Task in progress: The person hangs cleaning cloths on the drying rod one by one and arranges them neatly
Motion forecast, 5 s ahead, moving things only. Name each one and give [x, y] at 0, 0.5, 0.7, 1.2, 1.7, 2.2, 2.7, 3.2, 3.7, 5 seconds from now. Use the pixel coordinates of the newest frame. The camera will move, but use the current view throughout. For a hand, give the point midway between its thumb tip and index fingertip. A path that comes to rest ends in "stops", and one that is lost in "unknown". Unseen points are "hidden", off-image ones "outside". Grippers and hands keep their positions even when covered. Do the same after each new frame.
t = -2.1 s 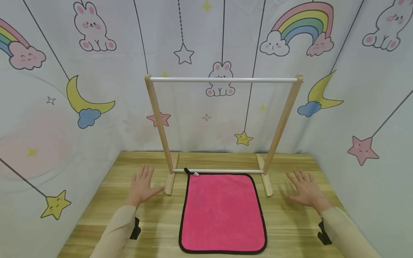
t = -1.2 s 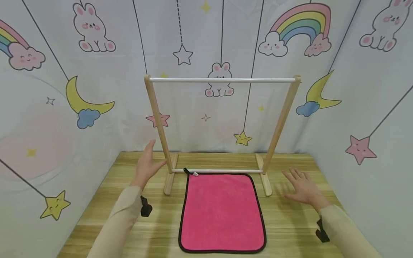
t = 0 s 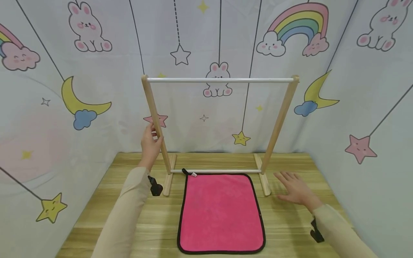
right hand: [271, 183] [257, 182] [249, 180] [227, 180] [215, 179] [215, 178] [214, 182] [211, 189] [211, 189] [210, 179]

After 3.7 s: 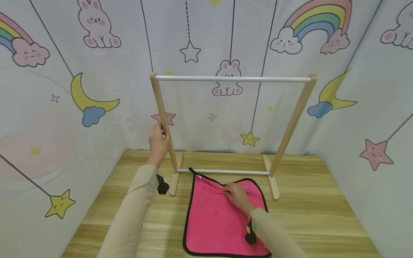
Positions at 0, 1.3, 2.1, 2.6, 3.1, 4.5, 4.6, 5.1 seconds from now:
pink cleaning cloth with black trim: [226, 215] [226, 209] [229, 186] [231, 168] [232, 153] [233, 102] [234, 100] [231, 102]
right hand: [218, 190] [218, 180] [219, 161] [222, 144] [222, 128] [228, 66] [228, 64] [225, 75]

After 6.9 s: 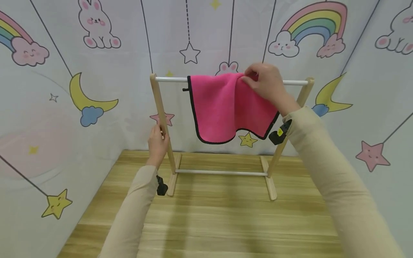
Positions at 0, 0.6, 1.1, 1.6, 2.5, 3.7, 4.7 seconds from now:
left hand: [163, 128] [163, 129] [163, 129] [163, 128] [163, 129] [187, 119] [184, 110]
right hand: [239, 77] [248, 81] [250, 68] [252, 82] [250, 70] [270, 81] [271, 81]

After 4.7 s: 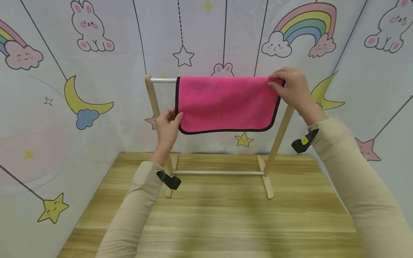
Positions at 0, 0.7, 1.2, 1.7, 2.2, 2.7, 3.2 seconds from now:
right hand: [264, 81] [273, 109] [270, 111] [267, 117] stops

